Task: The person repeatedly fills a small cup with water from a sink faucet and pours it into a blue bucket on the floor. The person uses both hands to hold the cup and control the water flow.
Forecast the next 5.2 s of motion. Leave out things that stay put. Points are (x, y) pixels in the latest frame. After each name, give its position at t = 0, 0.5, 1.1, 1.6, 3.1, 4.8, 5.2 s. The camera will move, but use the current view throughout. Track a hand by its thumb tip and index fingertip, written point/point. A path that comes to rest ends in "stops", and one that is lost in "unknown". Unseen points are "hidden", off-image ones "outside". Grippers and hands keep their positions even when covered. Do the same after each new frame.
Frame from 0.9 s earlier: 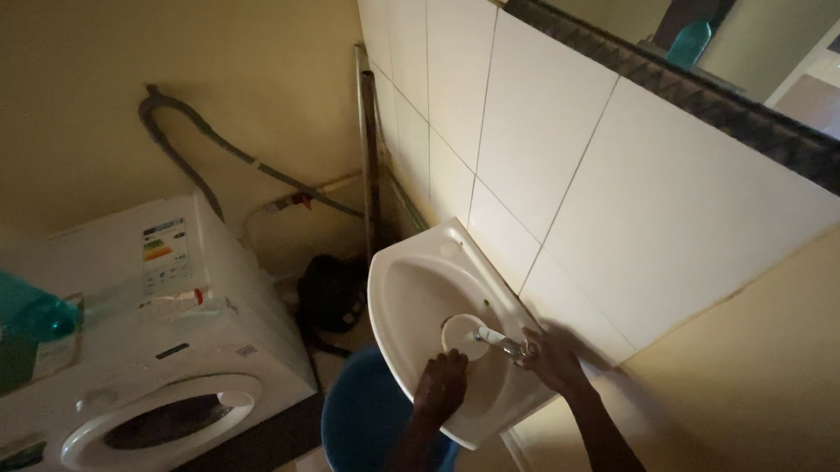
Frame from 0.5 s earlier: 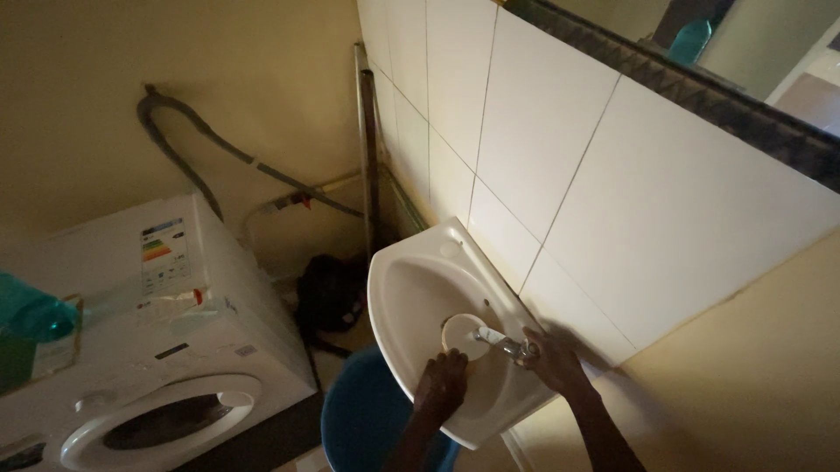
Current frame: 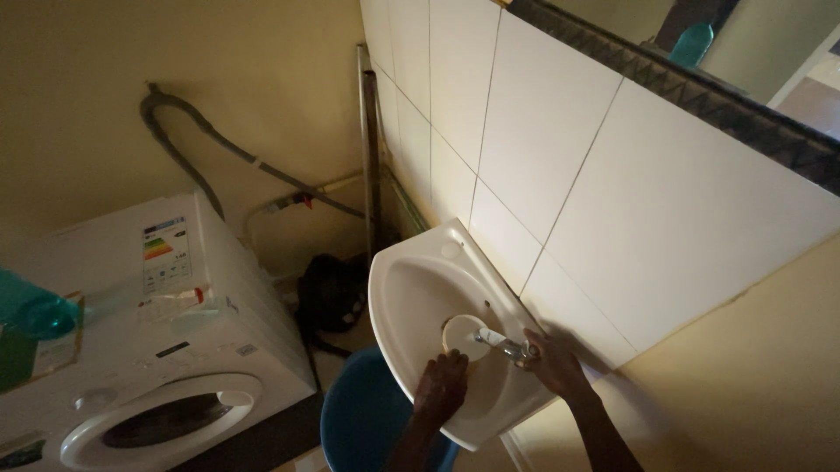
small orange and white plastic cup: (466, 340) (466, 338) (463, 345) (428, 326) (307, 445) (460, 340) (462, 342)
left hand: (462, 375)/(464, 365) (460, 375)/(464, 367) (454, 375)/(459, 373) (426, 356)/(429, 361) (341, 418)/(338, 415) (446, 361)/(453, 338) (404, 372)/(409, 356)
right hand: (519, 363)/(521, 336) (517, 363)/(531, 354) (507, 346)/(536, 359) (504, 345)/(535, 359) (517, 350)/(516, 350) (530, 358)/(530, 346) (525, 359)/(528, 350)

